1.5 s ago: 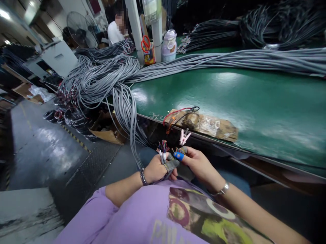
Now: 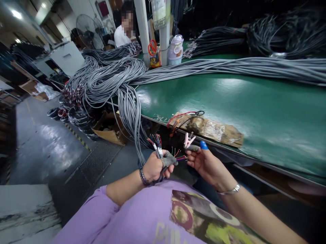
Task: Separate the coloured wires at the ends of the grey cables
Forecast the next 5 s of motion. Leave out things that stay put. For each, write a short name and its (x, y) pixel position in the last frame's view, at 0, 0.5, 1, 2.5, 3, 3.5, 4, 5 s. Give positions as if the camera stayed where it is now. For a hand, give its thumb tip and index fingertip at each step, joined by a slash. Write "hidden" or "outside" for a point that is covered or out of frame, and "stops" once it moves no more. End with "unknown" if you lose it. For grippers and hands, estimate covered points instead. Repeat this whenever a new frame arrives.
bunch of grey cables with coloured wire ends: (161, 155) (170, 146) (171, 146) (164, 150) (163, 151) (168, 146) (169, 145) (166, 155)
left hand: (177, 157)/(172, 163) (183, 153)/(180, 156) (185, 154)/(183, 156) (183, 155)/(176, 160) (182, 156)/(176, 161) (187, 151)/(181, 156) (188, 150)/(181, 156) (184, 161)/(176, 165)
right hand: (197, 141)/(190, 148) (195, 133)/(183, 140) (197, 131)/(185, 137) (190, 141)/(182, 149) (195, 140)/(190, 145) (192, 132)/(185, 140) (192, 132)/(184, 138) (179, 160)/(182, 159)

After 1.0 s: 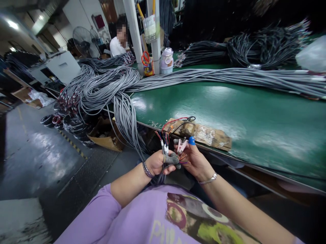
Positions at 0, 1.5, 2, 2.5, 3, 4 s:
bunch of grey cables with coloured wire ends: (166, 152) (159, 156) (159, 157) (163, 152) (164, 151) (161, 161)
left hand: (179, 159)/(178, 161) (177, 161)/(171, 166) (176, 162)/(171, 166) (180, 157)/(175, 161) (182, 155)/(176, 161) (178, 166)/(171, 171)
right hand: (189, 136)/(178, 142) (183, 146)/(176, 154) (187, 145)/(183, 150) (184, 138)/(178, 145) (184, 138)/(178, 144) (173, 165)/(176, 164)

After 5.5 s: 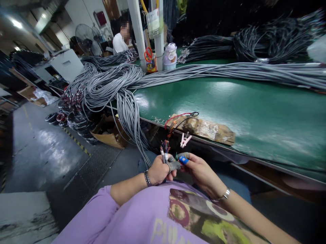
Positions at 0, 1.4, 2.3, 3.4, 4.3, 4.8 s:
bunch of grey cables with coloured wire ends: (166, 157) (163, 150) (163, 154) (158, 152) (163, 149) (162, 154)
left hand: (183, 163)/(175, 168) (181, 151)/(175, 157) (181, 155)/(175, 162) (174, 148)/(169, 156) (179, 149)/(174, 155) (179, 153)/(174, 160)
right hand: (178, 157)/(179, 158) (190, 136)/(181, 143) (189, 155)/(184, 156) (189, 143)/(181, 150) (188, 133)/(182, 137) (195, 144)/(179, 151)

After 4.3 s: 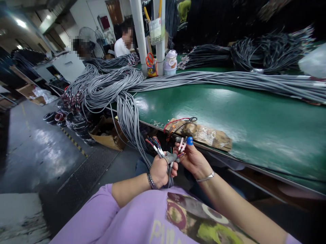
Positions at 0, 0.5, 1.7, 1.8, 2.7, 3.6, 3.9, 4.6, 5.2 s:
bunch of grey cables with coloured wire ends: (161, 153) (161, 158) (157, 158) (157, 158) (157, 158) (162, 153) (163, 154) stops
right hand: (187, 138)/(181, 142) (193, 149)/(177, 155) (175, 163)/(179, 167) (178, 160)/(179, 165) (178, 159)/(181, 164) (191, 141)/(184, 148) (189, 138)/(179, 145) (193, 139)/(179, 144) (187, 140)/(179, 144)

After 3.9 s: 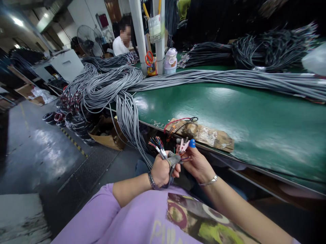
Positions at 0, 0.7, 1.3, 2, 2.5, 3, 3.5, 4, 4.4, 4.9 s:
bunch of grey cables with coloured wire ends: (163, 155) (164, 158) (163, 157) (164, 157) (162, 160) (166, 164) (161, 159) (167, 156) (163, 161) (164, 164)
left hand: (181, 154)/(176, 162) (182, 159)/(176, 165) (180, 155)/(175, 162) (182, 155)/(177, 162) (180, 159)/(175, 164) (186, 169)/(178, 173) (177, 157)/(174, 165) (184, 156)/(178, 164) (179, 160)/(175, 166) (183, 169)/(176, 173)
right hand: (190, 138)/(179, 146) (194, 140)/(180, 145) (188, 140)/(180, 144) (188, 140)/(179, 145) (193, 145)/(178, 151) (179, 160)/(178, 164) (191, 143)/(183, 150) unknown

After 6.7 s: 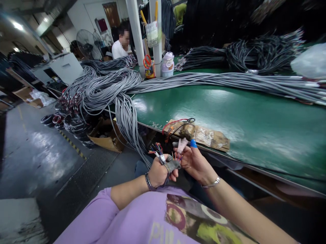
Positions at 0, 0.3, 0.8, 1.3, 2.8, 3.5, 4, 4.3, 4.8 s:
right hand: (191, 139)/(179, 148) (180, 157)/(179, 162) (181, 154)/(180, 160) (179, 156)/(181, 158) (185, 140)/(179, 145) (186, 141)/(180, 146) (178, 162)/(179, 164) (176, 162)/(178, 165) (190, 141)/(181, 149)

